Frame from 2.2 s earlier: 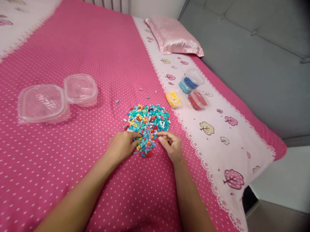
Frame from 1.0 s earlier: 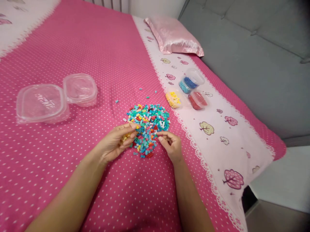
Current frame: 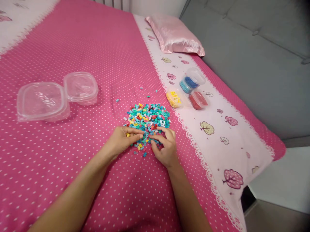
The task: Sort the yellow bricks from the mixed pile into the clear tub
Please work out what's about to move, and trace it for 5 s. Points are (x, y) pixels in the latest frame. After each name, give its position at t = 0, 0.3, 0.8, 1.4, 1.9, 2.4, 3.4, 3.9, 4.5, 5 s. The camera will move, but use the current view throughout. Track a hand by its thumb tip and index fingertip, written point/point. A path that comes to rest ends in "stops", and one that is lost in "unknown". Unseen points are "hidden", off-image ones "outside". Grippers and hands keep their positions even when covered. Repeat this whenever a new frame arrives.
handful of yellow bricks: (128, 135) (132, 137) (130, 135) (142, 146) hidden hidden hidden (127, 132) (126, 128) (126, 135)
left hand: (145, 137)/(144, 135) (143, 140)/(145, 138) (148, 133)/(147, 139) (147, 136)/(153, 143) (141, 126)/(126, 142) (137, 146)/(143, 144) (135, 146)/(141, 148) (143, 136)/(141, 134) (125, 123)/(127, 120) (142, 139)/(143, 138)
right hand: (153, 140)/(151, 137) (154, 139)/(151, 137) (150, 142)/(150, 140) (158, 144)/(152, 135) (165, 139)/(159, 133) (165, 138)/(159, 133) stops

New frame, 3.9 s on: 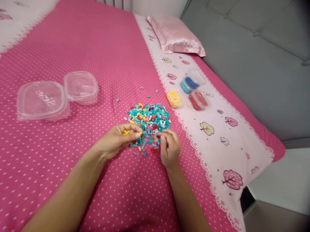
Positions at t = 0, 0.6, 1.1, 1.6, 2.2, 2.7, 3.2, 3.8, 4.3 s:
handful of yellow bricks: (127, 132) (127, 128) (126, 135) (128, 137) (129, 139) (132, 143) (135, 138) (125, 125) (154, 105)
left hand: (143, 135)/(141, 133) (125, 123)/(128, 119) (142, 139)/(143, 138) (135, 147)/(141, 150) (141, 142)/(140, 144) (145, 138)/(144, 136) (136, 129)/(139, 132) (127, 121)/(126, 120) (152, 99)/(158, 94)
right hand: (164, 137)/(158, 134) (164, 137)/(158, 134) (163, 137)/(157, 134) (164, 137)/(157, 134) (166, 136)/(159, 134) (171, 134)/(164, 131) (171, 134)/(164, 131) (186, 138)/(190, 131) (193, 141)/(196, 133)

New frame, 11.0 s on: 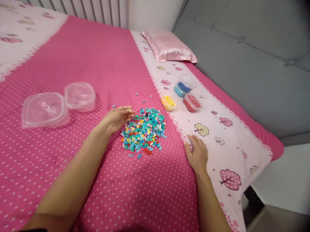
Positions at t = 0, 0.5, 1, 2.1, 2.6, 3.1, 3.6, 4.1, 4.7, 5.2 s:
handful of yellow bricks: (130, 111) hidden hidden hidden hidden hidden (125, 123) (125, 115) hidden hidden
left hand: (130, 112)/(132, 109) (140, 118)/(140, 114) (140, 124)/(143, 123) (131, 111)/(129, 114) (123, 128)/(125, 128) (124, 129)/(125, 130) (126, 125)/(124, 124) (127, 114)/(128, 112) (131, 111)/(131, 113) (135, 127)/(137, 126)

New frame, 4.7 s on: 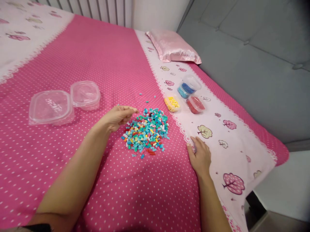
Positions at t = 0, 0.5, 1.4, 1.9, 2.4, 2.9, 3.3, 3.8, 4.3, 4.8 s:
left hand: (136, 111)/(136, 113) (138, 127)/(140, 126) (142, 115)/(138, 116) (132, 106)/(140, 107) (140, 115)/(140, 116) (137, 127)/(142, 127) (138, 129)/(140, 130) (142, 122)/(141, 123) (134, 113)/(134, 112) (144, 112)/(142, 117)

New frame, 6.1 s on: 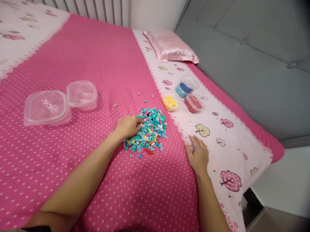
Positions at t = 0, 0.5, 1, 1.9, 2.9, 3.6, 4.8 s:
left hand: (140, 126)/(143, 123) (139, 125)/(138, 125) (140, 114)/(137, 115) (144, 123)/(146, 121) (140, 126)/(144, 124) (143, 119)/(141, 119) (137, 126)/(139, 124)

